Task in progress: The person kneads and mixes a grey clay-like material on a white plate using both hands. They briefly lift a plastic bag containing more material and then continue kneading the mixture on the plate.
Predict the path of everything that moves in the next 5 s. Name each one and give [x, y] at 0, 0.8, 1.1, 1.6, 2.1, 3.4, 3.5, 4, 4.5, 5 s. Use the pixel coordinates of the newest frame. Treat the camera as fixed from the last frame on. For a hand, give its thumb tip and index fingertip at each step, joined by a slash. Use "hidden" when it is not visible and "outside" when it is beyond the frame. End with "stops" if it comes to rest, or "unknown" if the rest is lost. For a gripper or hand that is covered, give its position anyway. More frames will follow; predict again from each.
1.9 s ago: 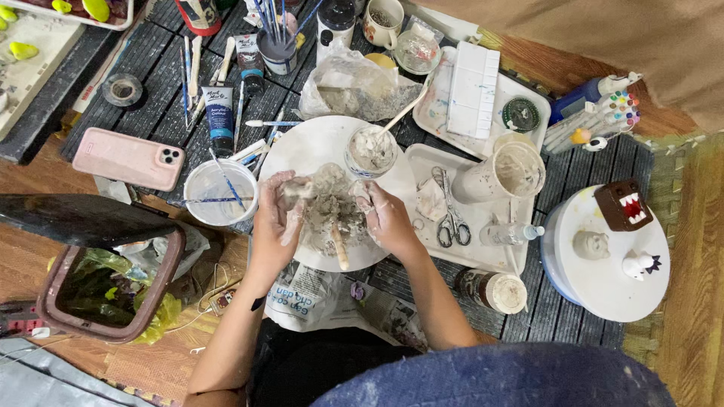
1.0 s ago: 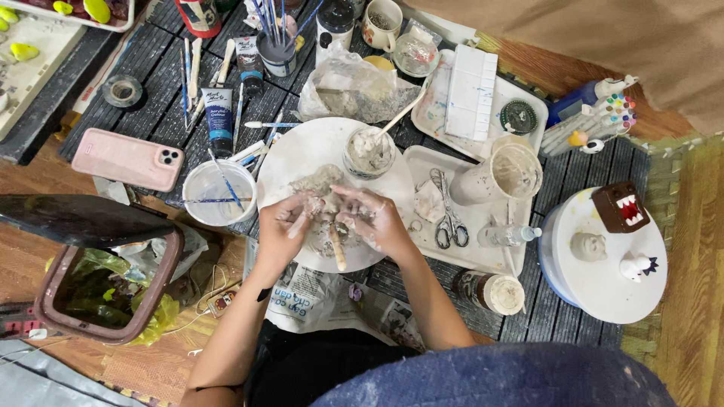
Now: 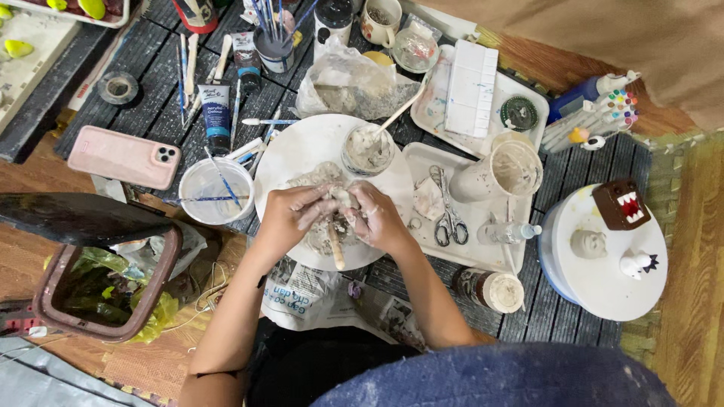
grey clay mixture: [331, 203] [330, 202] [330, 203] [336, 203] [326, 202] [368, 228] stops
plastic bag of clay: [354, 88] [354, 88] [354, 88] [354, 88] [354, 88] [367, 96] [368, 89] [367, 16] [358, 91] [340, 117]
left hand: [328, 207]/[330, 187] [317, 206]/[318, 190] [305, 217]/[308, 195] [310, 207]/[313, 191] [305, 231]/[312, 208] [353, 106]/[329, 86] [356, 92]/[340, 83] [304, 28]/[306, 17] [279, 98]/[281, 81] [294, 112]/[289, 103]
right hand: [353, 216]/[350, 191] [355, 206]/[345, 186] [351, 213]/[350, 191] [360, 195]/[356, 192] [349, 219]/[337, 209] [382, 95]/[384, 87] [378, 87]/[380, 79] [416, 57]/[435, 49] [396, 86]/[399, 75] [385, 109]/[378, 101]

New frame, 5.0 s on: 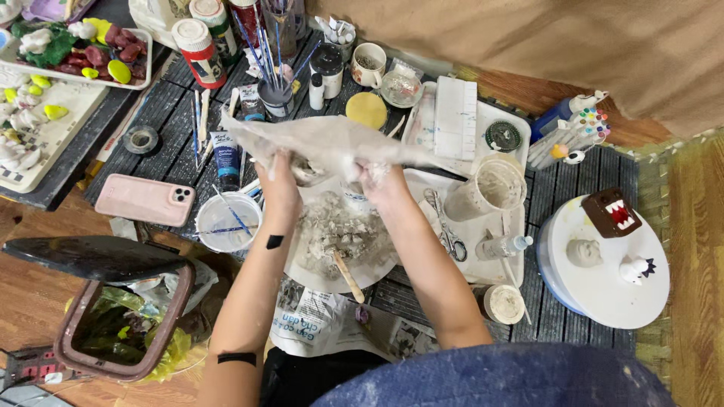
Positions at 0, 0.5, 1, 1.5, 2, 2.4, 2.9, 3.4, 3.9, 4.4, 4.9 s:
grey clay mixture: [340, 233] [340, 233] [340, 233] [340, 233] [340, 233] [340, 233] [340, 233] [340, 233] [336, 222] [340, 222] [340, 216]
plastic bag of clay: [326, 149] [316, 154] [313, 156] [304, 164] [306, 158] [320, 164] [319, 160] [278, 103] [294, 103] [305, 123] [311, 122]
left hand: [285, 149]/[281, 142] [278, 143]/[298, 136] [292, 157]/[299, 147] [287, 174]/[288, 151] [286, 182]/[278, 166] [290, 174]/[301, 164] [288, 151]/[296, 141] [245, 102]/[254, 93] [268, 101]/[271, 102] [278, 118]/[247, 116] [341, 238]/[337, 210]
right hand: [366, 140]/[360, 135] [355, 136]/[349, 137] [342, 132]/[338, 131] [321, 129]/[320, 136] [343, 182]/[338, 155] [350, 187]/[353, 177] [358, 181]/[353, 163] [387, 163]/[383, 156] [358, 219]/[357, 206] [351, 232]/[352, 216] [355, 235]/[349, 211]

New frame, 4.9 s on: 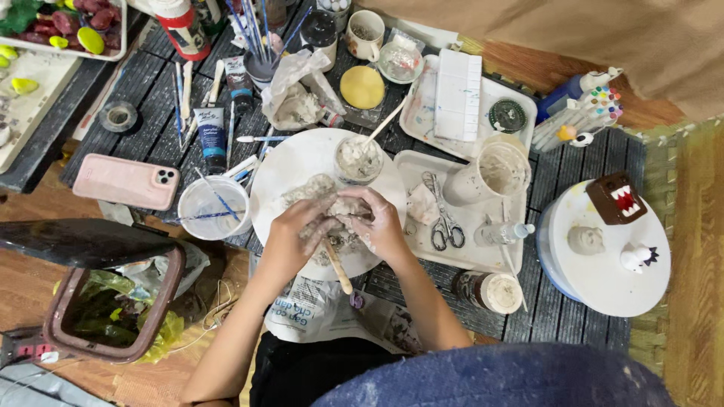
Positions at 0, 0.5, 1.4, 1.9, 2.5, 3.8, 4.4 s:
grey clay mixture: [333, 215] [327, 223] [329, 216] [333, 217] [347, 222] [319, 213] [329, 215]
left hand: [336, 226]/[332, 196] [326, 227]/[325, 218] [308, 215]/[321, 210] [305, 219]/[299, 205] [341, 213]/[338, 196] [281, 208]/[289, 195] [307, 237]/[307, 219]
right hand: [352, 219]/[344, 194] [342, 237]/[334, 209] [355, 216]/[347, 199] [376, 208]/[373, 193] [378, 204]/[385, 197] [349, 211]/[343, 177] [364, 219]/[364, 204]

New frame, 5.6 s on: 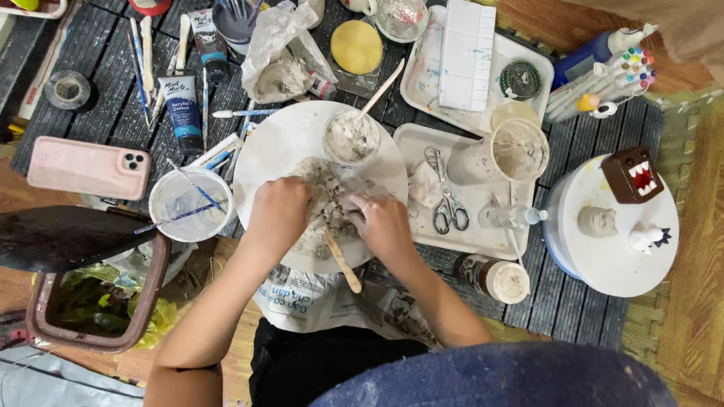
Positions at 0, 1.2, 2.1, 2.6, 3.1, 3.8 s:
grey clay mixture: [328, 206] [307, 207] [316, 206] [314, 204] [327, 203] [321, 206]
wooden-handled brush: [342, 261] [342, 261] [253, 204] [274, 156] [258, 176] [258, 176]
clear plastic cup with blue paintbrushes: [191, 203] [191, 203] [191, 203] [191, 203] [191, 203] [171, 193]
left hand: [297, 204]/[299, 203] [281, 218]/[274, 198] [259, 192]/[270, 190] [270, 174]/[261, 126] [295, 200]/[290, 174] [286, 211]/[260, 176]
right hand: [348, 219]/[345, 200] [325, 213]/[307, 189] [361, 214]/[353, 190] [353, 224]/[347, 186] [362, 209]/[373, 163] [352, 198]/[354, 164]

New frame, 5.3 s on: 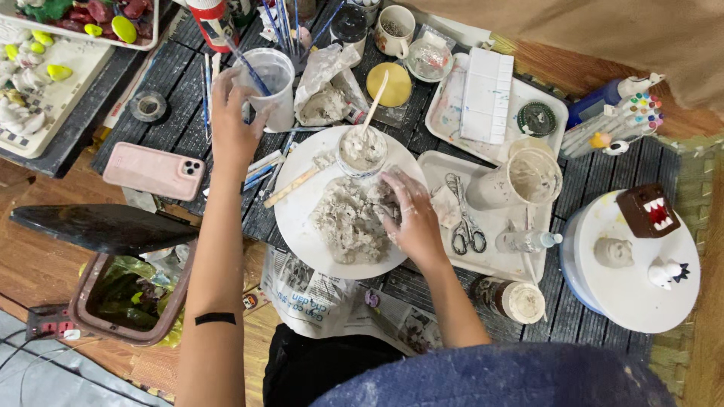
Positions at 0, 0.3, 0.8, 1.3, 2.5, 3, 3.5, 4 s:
grey clay mixture: [353, 217] [352, 218] [353, 216] [353, 216] [371, 224] [360, 216] stops
clear plastic cup with blue paintbrushes: [267, 88] [267, 83] [254, 115] [262, 100] stops
left hand: [270, 109]/[252, 96] [269, 100]/[253, 84] [244, 134]/[230, 121] [264, 148]/[245, 103] [365, 210]/[373, 202] [354, 216]/[370, 210] [361, 209]/[377, 193] [357, 230]/[356, 198]
right hand: [381, 214]/[385, 176] [375, 212]/[377, 179] [376, 210]/[378, 178] [371, 217]/[369, 180] [398, 228]/[384, 201] [371, 235]/[384, 201] [370, 223]/[380, 202] [383, 229]/[395, 195]

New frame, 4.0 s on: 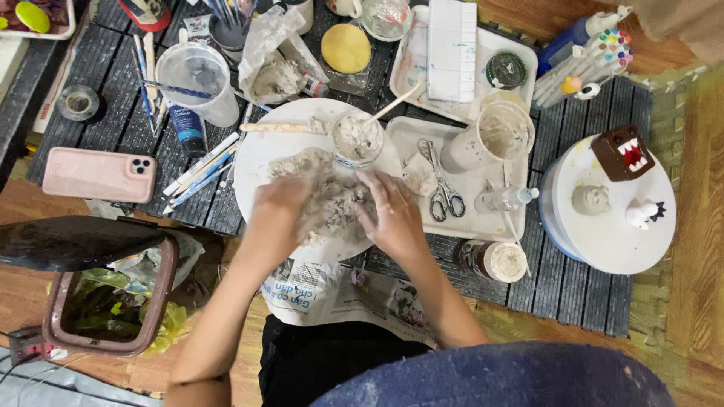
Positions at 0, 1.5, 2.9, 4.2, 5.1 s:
grey clay mixture: [327, 199] [308, 204] [309, 206] [321, 196] [314, 203]
left hand: [325, 213]/[319, 180] [274, 220]/[258, 198] [271, 237]/[254, 214] [317, 236]/[306, 212] [354, 238]/[313, 182]
right hand: [355, 208]/[362, 170] [341, 231]/[353, 213] [360, 222]/[356, 200] [383, 173]/[370, 171] [331, 243]/[337, 217]

